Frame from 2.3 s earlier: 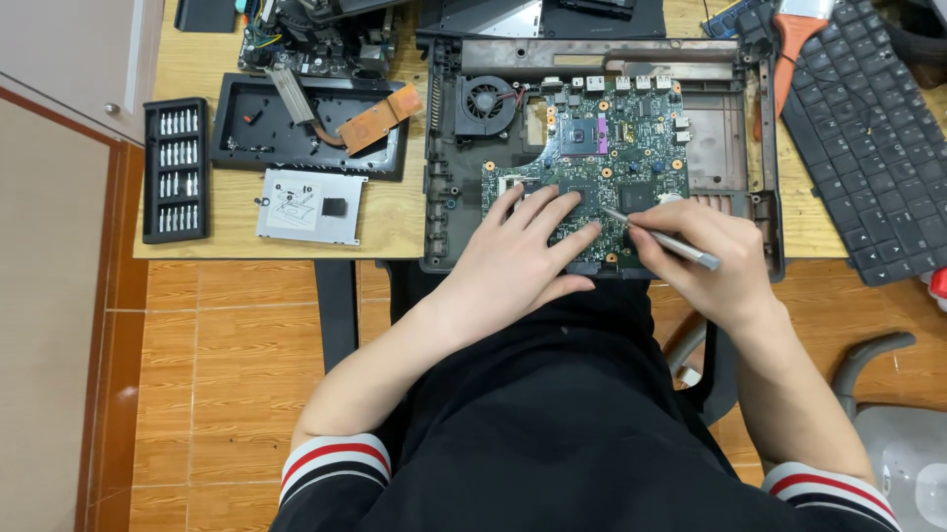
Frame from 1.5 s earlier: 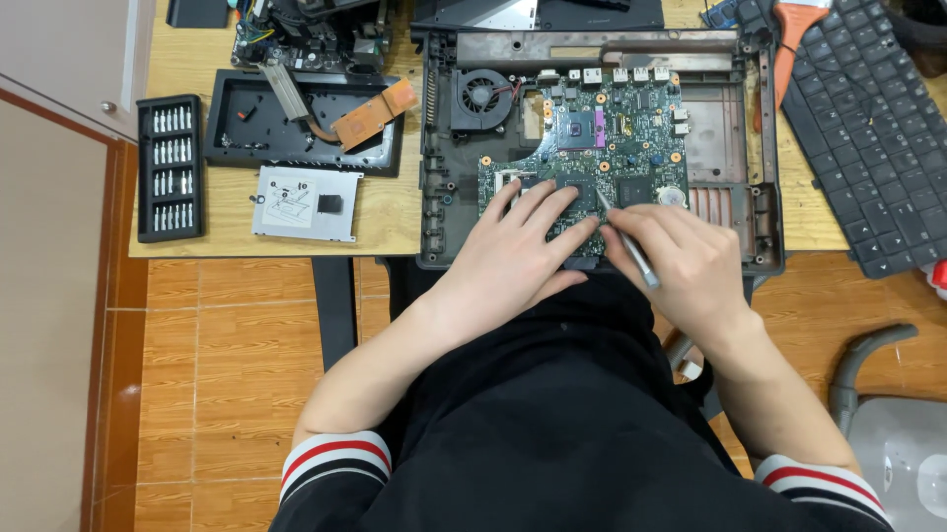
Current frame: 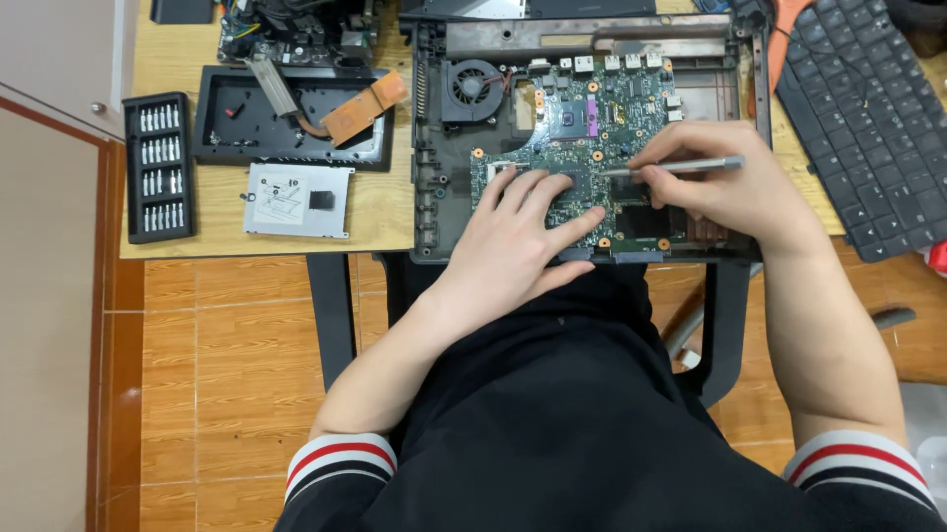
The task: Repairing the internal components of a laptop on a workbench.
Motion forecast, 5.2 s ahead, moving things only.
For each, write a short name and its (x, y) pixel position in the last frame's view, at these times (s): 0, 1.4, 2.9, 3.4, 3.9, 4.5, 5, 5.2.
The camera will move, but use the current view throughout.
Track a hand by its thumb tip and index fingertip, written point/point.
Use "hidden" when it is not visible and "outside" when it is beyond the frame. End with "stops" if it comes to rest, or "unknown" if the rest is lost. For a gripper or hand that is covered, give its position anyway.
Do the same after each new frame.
silver precision screwdriver: (675, 167) (680, 159) (732, 147) (734, 141) (759, 130) (742, 140) stops
left hand: (585, 269)/(597, 211) (585, 269)/(598, 209) (653, 246)/(643, 184) (654, 275)/(638, 182) (657, 269)/(645, 180) (667, 264)/(676, 182) (665, 262)/(682, 187) (664, 262)/(686, 189)
right hand: (648, 174)/(638, 163) (653, 167)/(639, 163) (692, 151)/(689, 149) (692, 145)/(687, 146) (704, 135)/(705, 137) stops

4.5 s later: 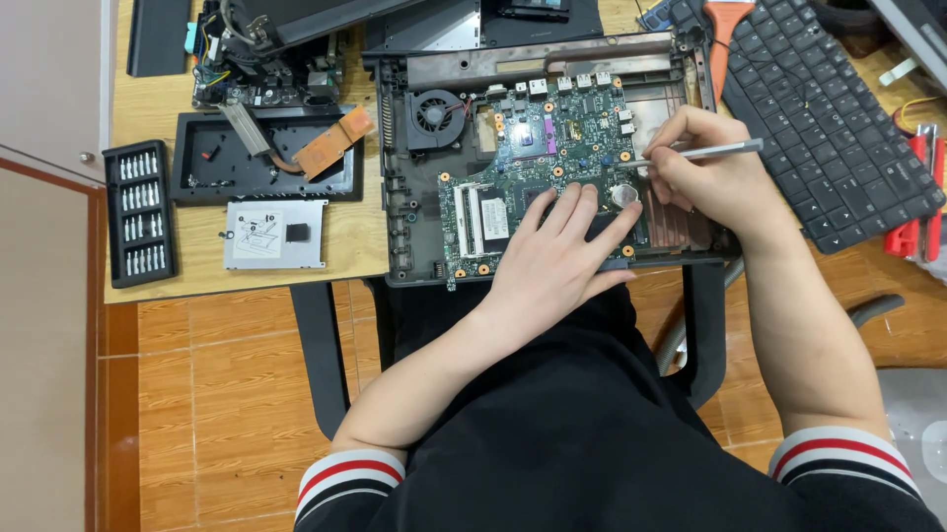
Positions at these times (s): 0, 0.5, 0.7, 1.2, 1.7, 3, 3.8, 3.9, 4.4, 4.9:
silver precision screwdriver: (692, 154) (694, 157) (696, 152) (695, 142) (665, 133) (655, 138) (647, 145) (645, 138) (643, 132) (640, 131)
right hand: (654, 155)/(657, 156) (656, 156)/(658, 157) (657, 149)/(659, 153) (657, 135)/(656, 141) (625, 129)/(626, 132) (619, 139)/(616, 130) (622, 142)/(609, 125) (623, 140)/(608, 126) (619, 127)/(604, 119) (620, 126)/(603, 119)

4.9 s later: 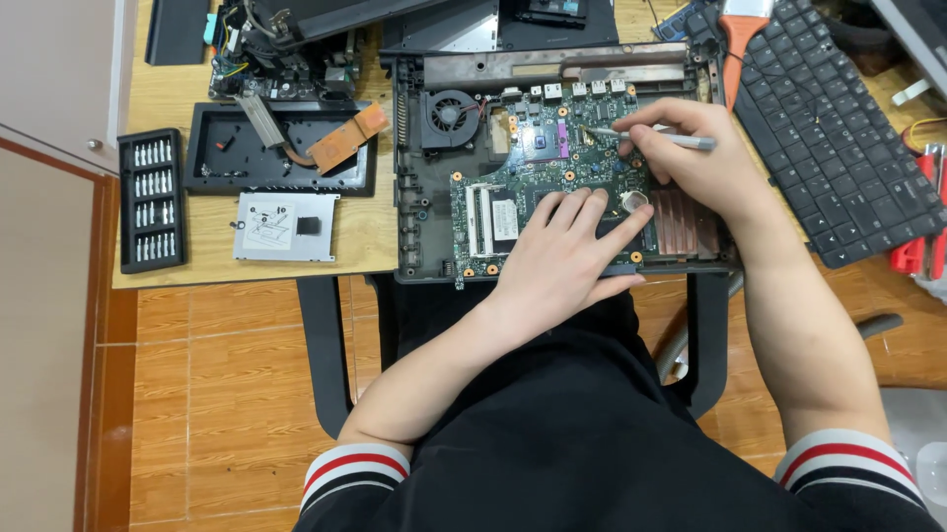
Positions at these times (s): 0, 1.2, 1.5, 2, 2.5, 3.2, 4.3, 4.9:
silver precision screwdriver: (656, 137) (653, 153) (638, 147) (633, 142) stops
left hand: (638, 280)/(646, 204) (550, 169)/(545, 109) (553, 173)/(549, 123) (559, 167)/(554, 127) (561, 163)/(553, 130) (553, 154)/(553, 124) (542, 149)/(549, 130) (543, 149)/(550, 130)
right hand: (636, 132)/(619, 124) (628, 157)/(622, 144) (609, 162)/(604, 148) (602, 153)/(595, 141) (603, 144)/(594, 139) (605, 153)/(595, 140) (602, 157)/(593, 147) (602, 149)/(592, 141)

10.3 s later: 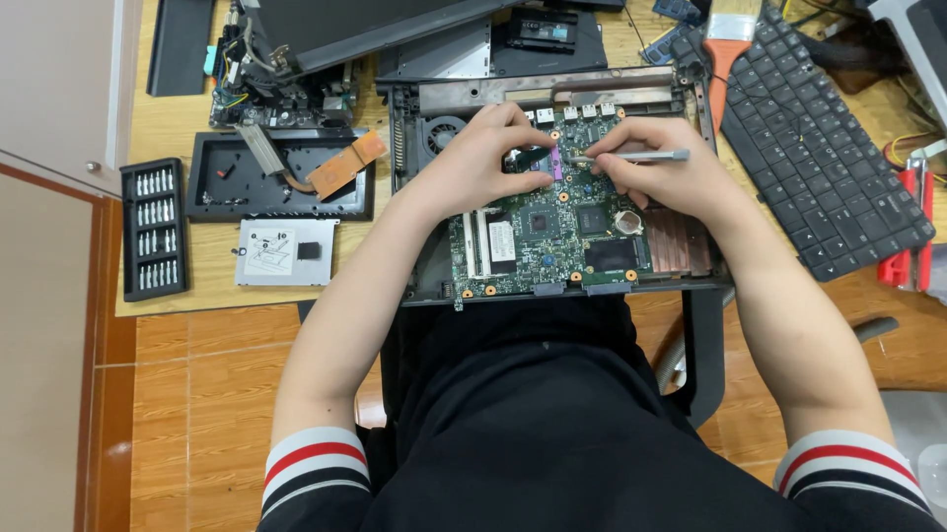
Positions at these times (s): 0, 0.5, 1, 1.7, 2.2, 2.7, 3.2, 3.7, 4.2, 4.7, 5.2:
silver precision screwdriver: (633, 157) (631, 156) (633, 139) (631, 134) (632, 136) (630, 134) (637, 121) (632, 137) (631, 140) (627, 138) (603, 130)
right hand: (603, 162)/(593, 159) (601, 163)/(592, 159) (607, 151)/(596, 150) (604, 150)/(592, 145) (603, 151)/(592, 147) (601, 149)/(593, 145) (607, 124)/(598, 126) (600, 149)/(597, 150) (599, 152)/(595, 151) (594, 156)/(585, 154) (583, 160)/(576, 153)

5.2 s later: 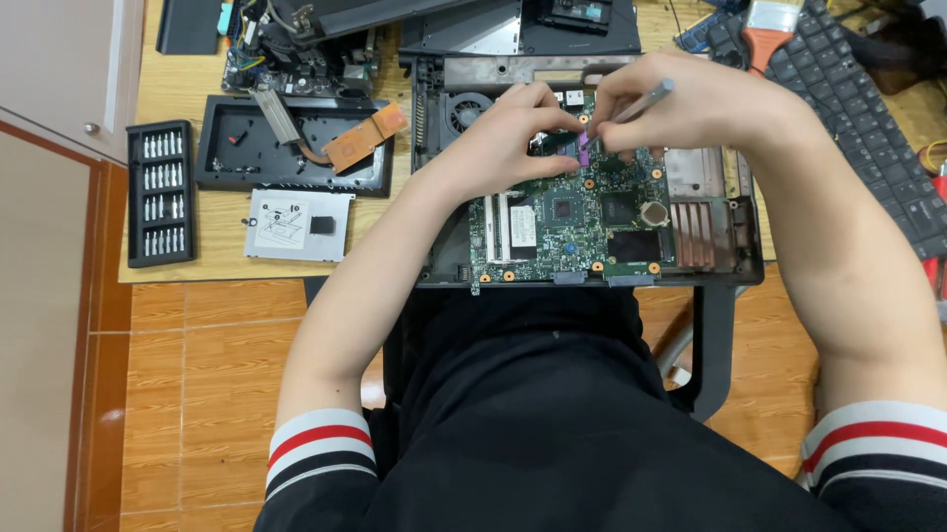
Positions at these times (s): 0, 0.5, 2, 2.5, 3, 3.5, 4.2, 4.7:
silver precision screwdriver: (633, 109) (640, 113) (639, 90) (633, 78) (624, 79) (622, 75) (621, 76) (741, 79)
left hand: (573, 172)/(577, 130) (575, 173)/(582, 130) (638, 95)/(650, 66) (629, 108)/(645, 78) (630, 116)/(611, 99) (624, 112)/(624, 93) (623, 118)/(629, 93) (597, 178)/(602, 125)
right hand: (611, 141)/(602, 133) (615, 141)/(608, 133) (602, 137)/(605, 110) (641, 86)/(637, 61) (627, 83)/(639, 72) (627, 83)/(641, 72) (624, 84)/(641, 72) (748, 49)/(744, 46)

